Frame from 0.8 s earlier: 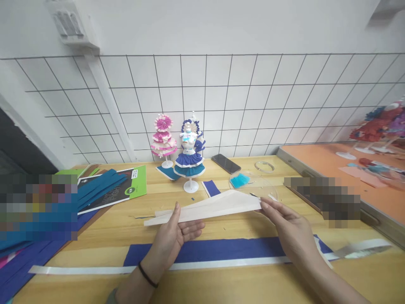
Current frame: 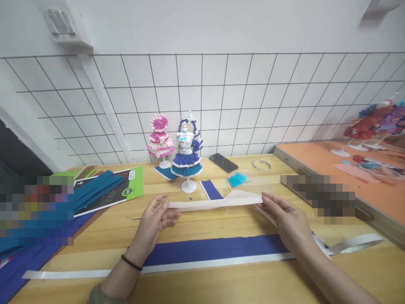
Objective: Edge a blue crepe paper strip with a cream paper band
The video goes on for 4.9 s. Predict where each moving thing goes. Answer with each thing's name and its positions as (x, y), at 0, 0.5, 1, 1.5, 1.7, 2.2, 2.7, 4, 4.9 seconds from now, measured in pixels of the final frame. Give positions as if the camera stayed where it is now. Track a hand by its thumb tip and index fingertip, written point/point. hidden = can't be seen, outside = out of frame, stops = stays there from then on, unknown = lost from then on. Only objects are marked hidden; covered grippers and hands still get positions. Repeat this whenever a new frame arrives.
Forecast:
cream crepe paper strip: (235, 199) (236, 198) (235, 198) (235, 199) (235, 199) (233, 208) (230, 214) (219, 223) (223, 225)
left hand: (171, 199)/(169, 196) (176, 206)/(174, 206) (177, 206)/(174, 209) (175, 204)/(167, 207) (174, 203)/(166, 199) (163, 202)/(151, 192) (203, 219)/(202, 217) (212, 228)/(217, 234) (209, 225)/(221, 234)
right hand: (263, 198)/(263, 195) (263, 198)/(263, 194) (262, 198)/(262, 194) (260, 200)/(261, 197) (259, 201)/(260, 197) (247, 212)/(245, 206) (243, 218)/(240, 212) (235, 229)/(231, 221) (228, 242)/(219, 225)

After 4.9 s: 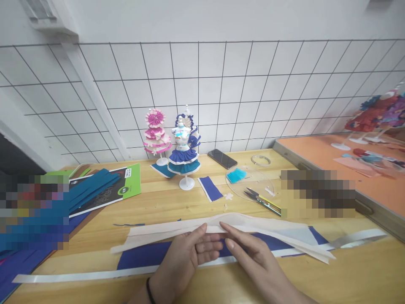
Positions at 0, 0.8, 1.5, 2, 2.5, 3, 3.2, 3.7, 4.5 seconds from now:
cream crepe paper strip: (221, 224) (243, 209) (241, 206) (247, 199) (251, 198) (250, 199) stops
left hand: (208, 223)/(220, 232) (195, 216)/(212, 231) (190, 220)/(193, 218) (181, 206)/(170, 193) (182, 208)/(181, 212) (183, 207)/(176, 216) (183, 207)/(174, 216) (181, 208)/(171, 209) (183, 207)/(174, 207)
right hand: (227, 241)/(218, 223) (244, 217)/(243, 213) (246, 212)/(245, 210) (254, 204)/(253, 200) (255, 202)/(253, 198) (254, 204)/(253, 200) (254, 204)/(253, 200) (253, 204)/(253, 199) (251, 207)/(253, 199)

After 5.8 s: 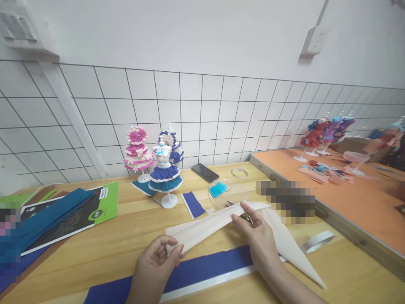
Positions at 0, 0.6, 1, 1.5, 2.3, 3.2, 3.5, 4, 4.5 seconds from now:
left hand: (183, 245)/(176, 246) (190, 249)/(183, 251) (190, 248)/(183, 251) (192, 249)/(186, 253) (194, 254)/(190, 251) (198, 261)/(191, 247) (198, 260)/(192, 248) (199, 260)/(193, 247) (197, 265)/(194, 250)
right hand: (234, 214)/(241, 203) (233, 213)/(235, 203) (231, 217)/(228, 210) (220, 233)/(215, 222) (220, 231)/(217, 222) (217, 233)/(217, 221) (215, 237)/(215, 223) (215, 237)/(215, 223) (210, 243)/(212, 223)

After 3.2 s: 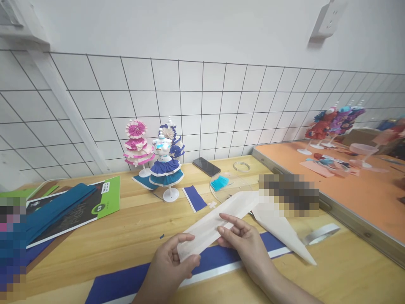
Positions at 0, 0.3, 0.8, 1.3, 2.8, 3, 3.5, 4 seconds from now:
cream crepe paper strip: (240, 203) (240, 203) (240, 203) (240, 203) (234, 204) (233, 204) (232, 205) (230, 203)
left hand: (200, 254)/(193, 239) (200, 253)/(194, 241) (200, 252)/(195, 239) (200, 257)/(196, 243) (175, 231)/(168, 218) (170, 228)/(162, 215) (167, 227)/(159, 214) (161, 223)/(155, 207)
right hand: (219, 227)/(218, 215) (217, 230)/(216, 216) (217, 231)/(217, 216) (212, 237)/(214, 217) (242, 200)/(243, 192) (242, 200)/(244, 192) (241, 202)/(242, 193) (246, 199)/(247, 191)

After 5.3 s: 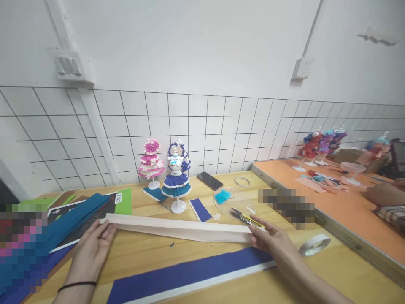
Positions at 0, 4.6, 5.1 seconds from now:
cream crepe paper strip: (184, 230) (146, 250) (154, 220)
left hand: (110, 223)/(103, 219) (169, 272)/(175, 281) (188, 228)/(187, 230)

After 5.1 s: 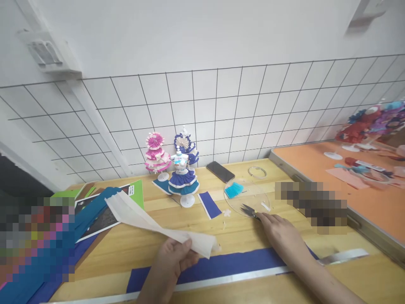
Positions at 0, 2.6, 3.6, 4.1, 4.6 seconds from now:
cream crepe paper strip: (158, 228) (171, 221) (175, 226) stops
yellow and black thread snips: (254, 214) hidden hidden hidden (221, 282)
left hand: (194, 238)/(194, 236) (202, 248)/(202, 244) (212, 257)/(210, 250) (214, 260)/(212, 253) (215, 260)/(213, 254)

